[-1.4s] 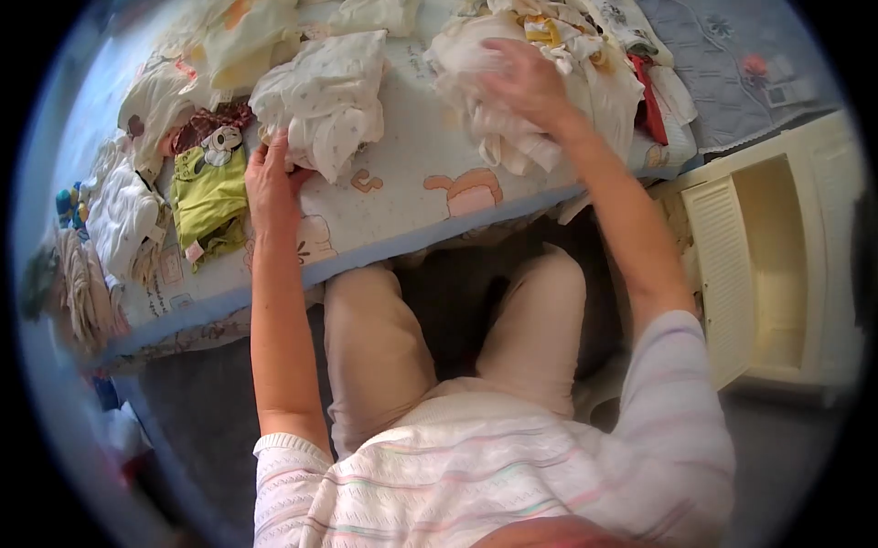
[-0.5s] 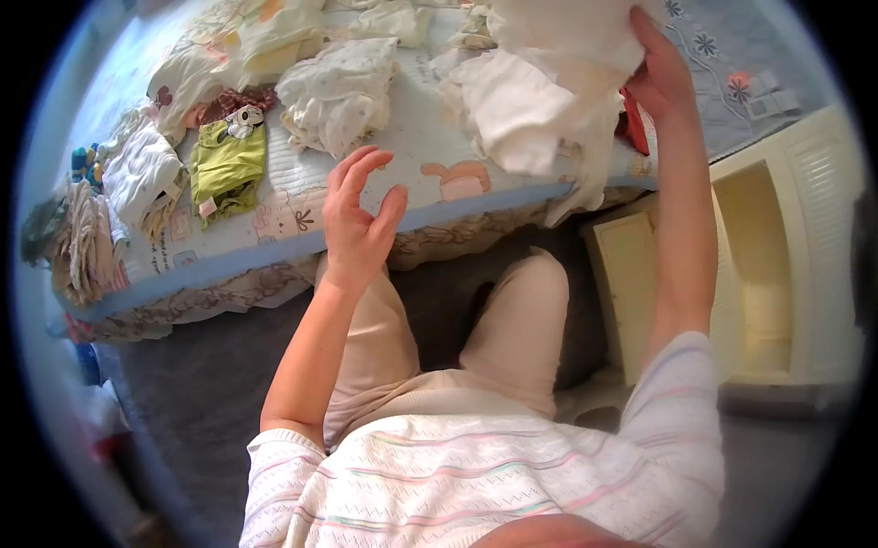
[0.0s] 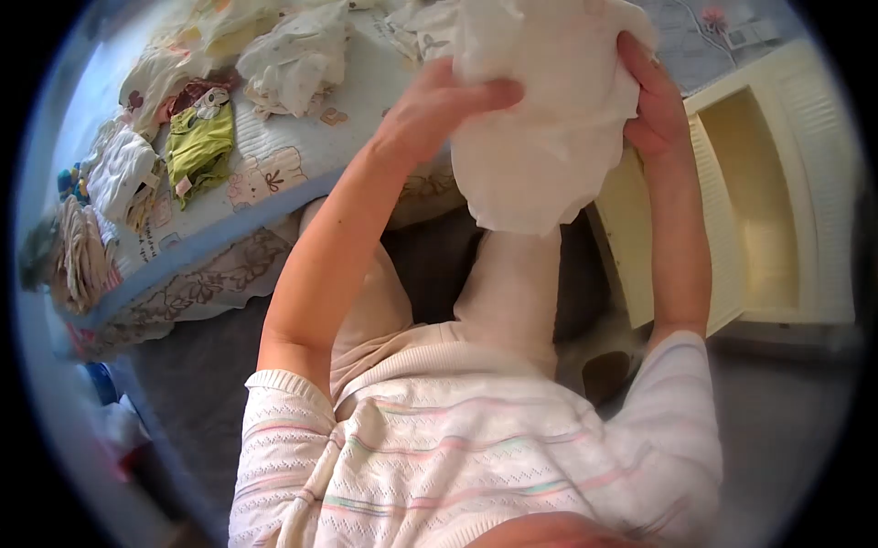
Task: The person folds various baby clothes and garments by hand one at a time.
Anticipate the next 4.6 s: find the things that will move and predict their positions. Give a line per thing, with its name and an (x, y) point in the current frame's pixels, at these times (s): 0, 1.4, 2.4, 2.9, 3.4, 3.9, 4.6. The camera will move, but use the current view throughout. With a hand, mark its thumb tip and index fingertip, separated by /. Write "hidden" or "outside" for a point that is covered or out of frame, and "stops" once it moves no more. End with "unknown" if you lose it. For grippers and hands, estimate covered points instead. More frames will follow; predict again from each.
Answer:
plain white baby garment: (542, 121) (554, 253) (511, 265) (438, 181) (227, 15) (228, 26) (221, 26)
white baby romper with gray bow motif: (436, 25) (436, 25) (436, 25) (436, 25) (436, 25) (436, 25) (533, 44)
left hand: (517, 91)/(517, 72) (493, 248)/(494, 238) (495, 254)/(505, 246) (440, 197)/(449, 166) (200, 19)/(200, 24) (204, 24)/(176, 29) (408, 96)/(403, 61)
right hand: (627, 39)/(590, 23) (628, 226)/(620, 221) (544, 257)/(539, 243) (533, 194)/(523, 183) (509, 194)/(505, 187) (469, 80)/(461, 54) outside

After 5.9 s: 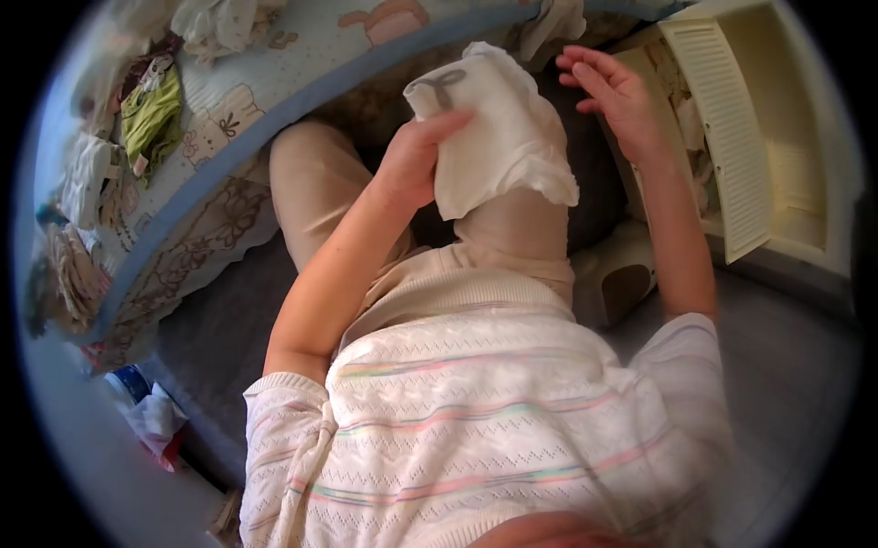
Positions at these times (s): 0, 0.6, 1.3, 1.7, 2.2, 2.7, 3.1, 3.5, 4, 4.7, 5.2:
white baby romper with gray bow motif: (494, 134) (491, 121) (563, 24) (521, 7) (596, 30) (640, 67) (584, 171) (610, 169) (649, 141) (603, 196) (597, 196)
left hand: (469, 111)/(489, 100) (437, 121)/(454, 107) outside outside (518, 47)/(521, 34) (480, 112)/(491, 99) (470, 185)/(473, 182) (447, 181)/(451, 173) (543, 199)/(571, 174) (469, 200)/(479, 163) (483, 200)/(485, 187)
right hand: (576, 67)/(558, 58) (556, 81)/(535, 73) outside outside unknown

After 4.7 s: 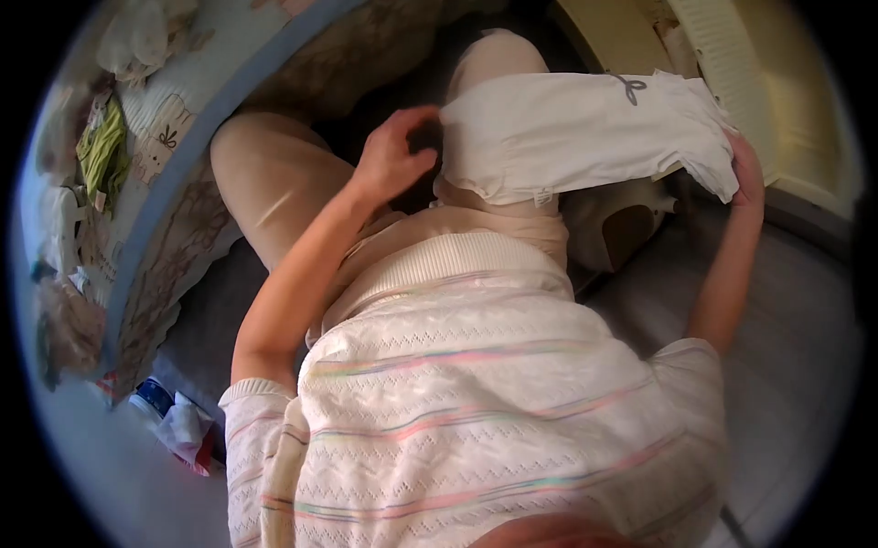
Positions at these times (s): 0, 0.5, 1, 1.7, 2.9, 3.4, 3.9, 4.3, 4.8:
white baby romper with gray bow motif: (587, 133) (577, 133) (583, 132) (422, 145) (408, 149) (397, 147) (352, 113) (293, 157) (314, 172)
left hand: (428, 156)/(434, 114) (446, 153)/(450, 138) (461, 121)/(456, 108) (242, 193)/(254, 165) (267, 168)/(268, 151) (349, 165)/(344, 148) (374, 141)/(376, 119) (251, 173)/(262, 138) (275, 199)/(273, 172)
right hand: (723, 129)/(709, 116) (723, 128)/(709, 114) (725, 128)/(711, 112) (679, 92)/(659, 67) (558, 107)/(538, 84) (466, 132)/(454, 90) (364, 180)/(352, 104) (332, 121)/(327, 86) (347, 120)/(348, 125)

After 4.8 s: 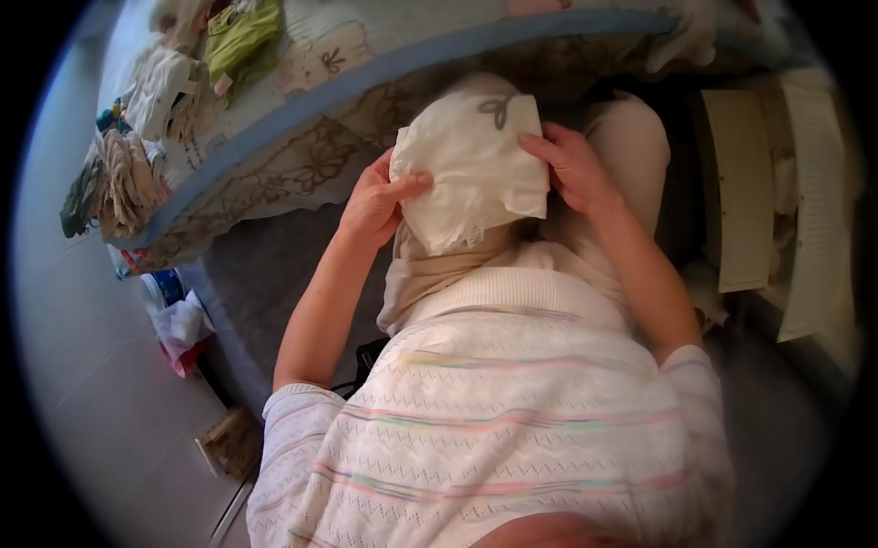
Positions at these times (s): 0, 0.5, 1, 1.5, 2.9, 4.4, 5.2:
white baby romper with gray bow motif: (469, 167) (479, 132) outside outside stops
mauve ruffled baby garment: hidden outside outside outside (496, 63) (436, 155) (421, 120)
left hand: (429, 176)/(430, 149) (428, 129)/(428, 95) outside outside (456, 67)/(462, 46) (493, 227)/(465, 164) (272, 199)/(290, 177)
right hand: (522, 137)/(513, 139) (534, 112)/(523, 98) unknown

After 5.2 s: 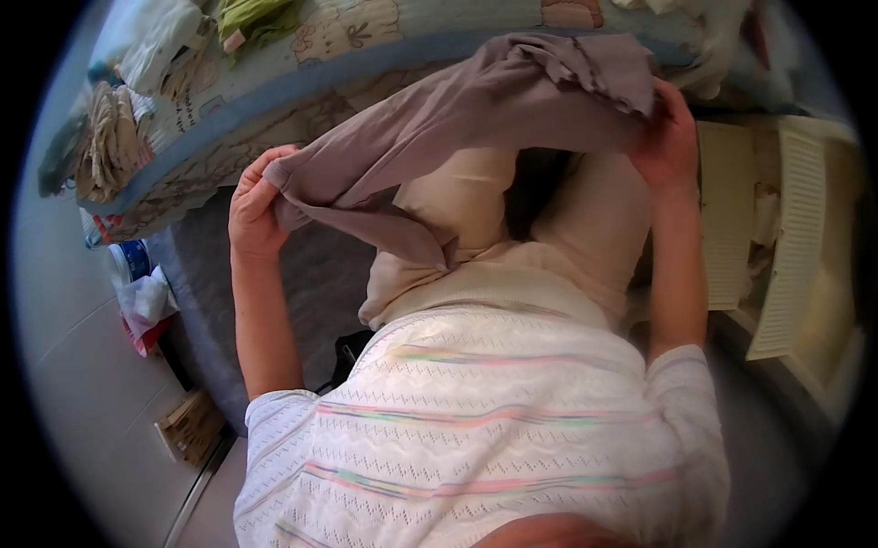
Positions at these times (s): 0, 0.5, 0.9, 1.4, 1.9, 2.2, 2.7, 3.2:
mauve ruffled baby garment: (480, 110) (638, 66) (726, 87) (791, 152) (762, 152) (765, 146) (765, 146) (712, 246)
left hand: (273, 172)/(295, 150) (518, 96)/(518, 36) (608, 58)/(618, 32) (736, 120)/(746, 47) (700, 167)/(702, 133) (704, 133)/(694, 115) (613, 152)/(608, 136) (587, 211)/(588, 206)

